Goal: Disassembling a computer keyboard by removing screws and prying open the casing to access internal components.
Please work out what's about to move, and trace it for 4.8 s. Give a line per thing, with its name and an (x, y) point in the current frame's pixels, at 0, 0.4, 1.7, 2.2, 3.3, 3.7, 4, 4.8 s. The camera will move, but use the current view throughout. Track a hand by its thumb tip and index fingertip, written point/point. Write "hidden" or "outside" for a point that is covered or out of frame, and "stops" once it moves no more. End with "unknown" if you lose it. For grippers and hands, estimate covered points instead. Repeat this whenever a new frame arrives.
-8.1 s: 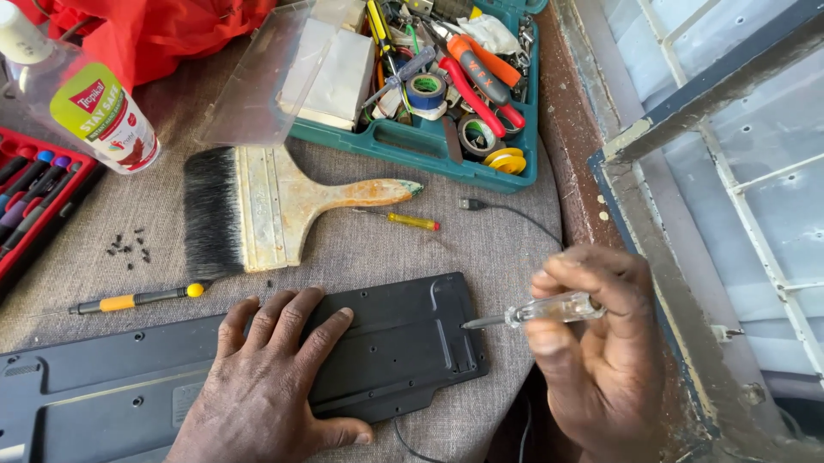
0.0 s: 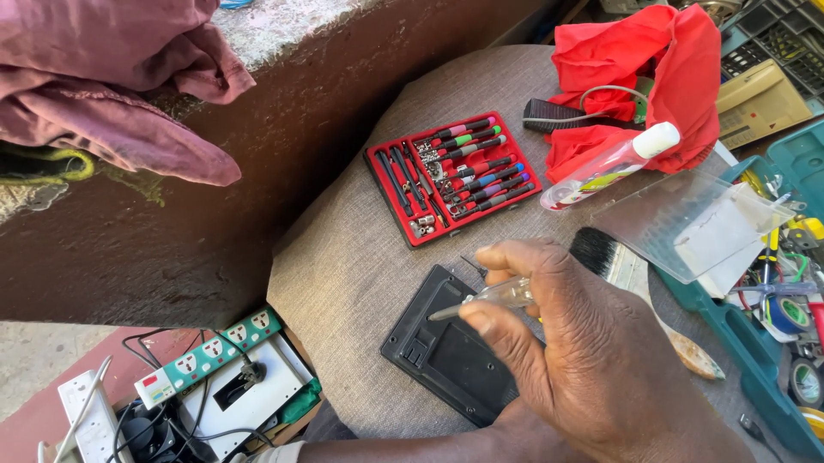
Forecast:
clear-handled screwdriver: (489, 298) (494, 306) (507, 300) (505, 316) (495, 321) (499, 308) (500, 312) (508, 316)
right hand: (482, 321)/(485, 263) (473, 315)/(505, 268) (473, 325)/(524, 246) (546, 337)/(492, 263) (503, 304)/(475, 245) (477, 328)/(480, 289) (516, 329)/(485, 250) (481, 333)/(494, 252)

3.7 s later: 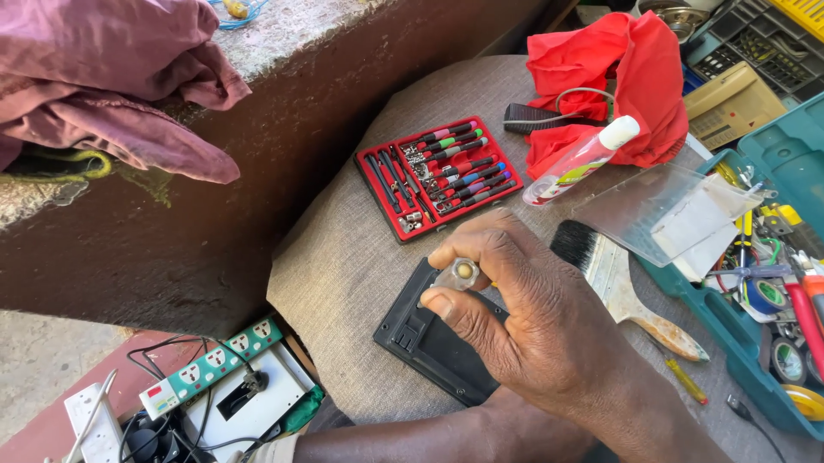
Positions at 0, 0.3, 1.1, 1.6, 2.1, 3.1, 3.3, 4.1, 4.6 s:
clear-handled screwdriver: (453, 279) (454, 283) (463, 287) (466, 296) (679, 306) outside outside hidden hidden
black keyboard back cover: (483, 367) (483, 367) (483, 367) (483, 367) (568, 402) (607, 441) (605, 449) (600, 462) outside
left hand: (565, 368)/(573, 375) (569, 369)/(577, 376) (614, 391)/(618, 400) (555, 377)/(564, 383) outside/(595, 413) outside/(639, 428) outside/(634, 425) outside/(611, 431) outside/(624, 426)
right hand: (435, 298)/(437, 263) (470, 298)/(437, 228) (440, 303)/(448, 230) (495, 288)/(487, 212) (725, 306)/(795, 200) outside outside outside outside

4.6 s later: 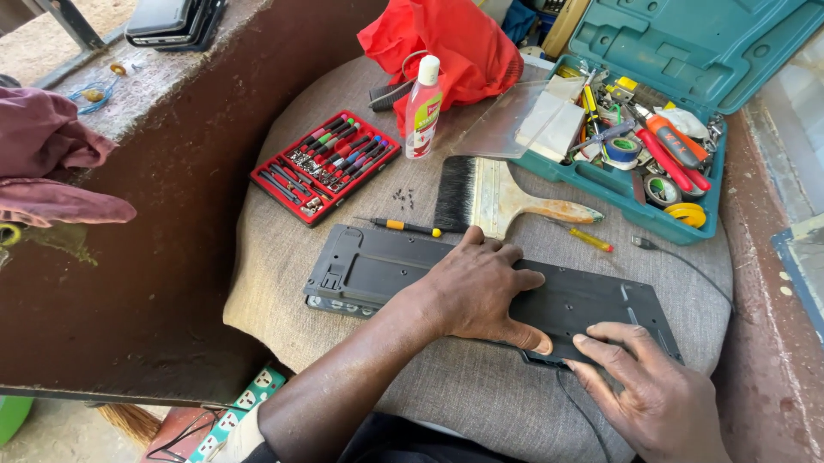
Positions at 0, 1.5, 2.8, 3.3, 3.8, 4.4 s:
black keyboard back cover: (487, 296) (499, 291) (511, 286) (520, 269) (512, 237) (550, 214)
left hand: (545, 353)/(539, 284) (387, 312)/(359, 307) (382, 294)/(379, 318) (385, 301)/(375, 322) (383, 308)/(375, 323) (383, 310)/(369, 329)
right hand: (577, 363)/(577, 340) (604, 341)/(609, 340) (622, 352)/(626, 356) (654, 310)/(672, 302) (658, 254)/(675, 237) (674, 223)/(679, 212)

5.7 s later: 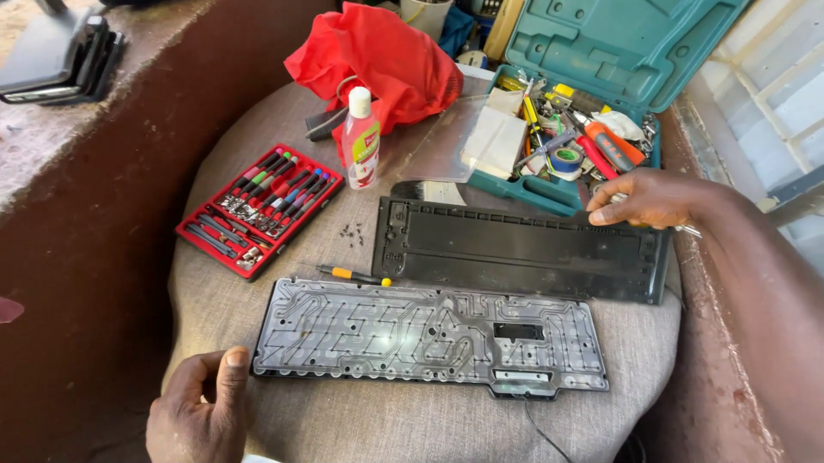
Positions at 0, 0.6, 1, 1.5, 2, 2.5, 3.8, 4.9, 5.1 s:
clear-handled screwdriver: (644, 208) (659, 254) (694, 353) outside hidden hidden (658, 364) (647, 355) (653, 364)
left hand: (240, 350)/(242, 370) (260, 345)/(255, 334) (247, 345)/(242, 329) (248, 391)/(249, 349) (258, 383)/(258, 354) (267, 387)/(260, 356) (262, 300)/(269, 271) (274, 293)/(279, 288) (270, 293)/(278, 289)
right hand: (594, 217)/(588, 213) (595, 216)/(589, 210) (653, 271)/(637, 268) (618, 406)/(605, 387) (627, 401)/(628, 379) (627, 396)/(624, 382) (601, 319)/(580, 304) (594, 308)/(590, 310) (598, 308)/(596, 315)

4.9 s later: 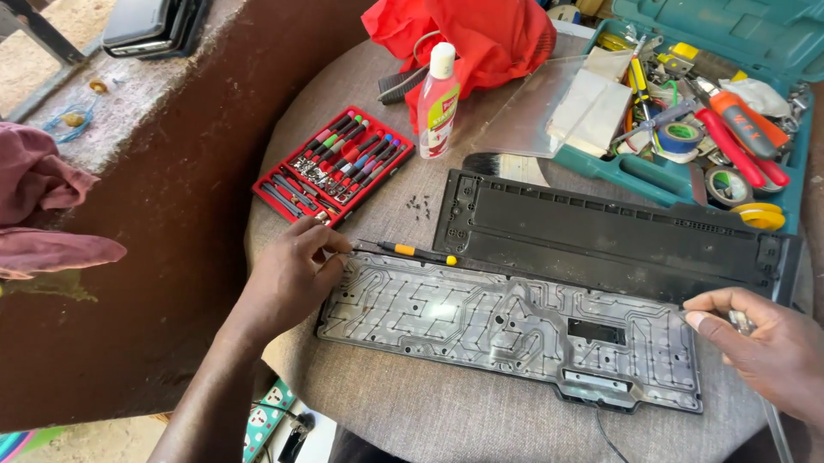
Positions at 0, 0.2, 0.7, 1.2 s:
clear-handled screwdriver: (760, 379) (768, 392) (803, 406) outside
left hand: (340, 259)/(345, 255) (336, 260)/(343, 256) (338, 257)/(340, 251) (325, 259)/(322, 245)
right hand: (693, 316)/(686, 316) (701, 316)/(695, 323) (727, 325)/(721, 326) (752, 344)/(743, 342)

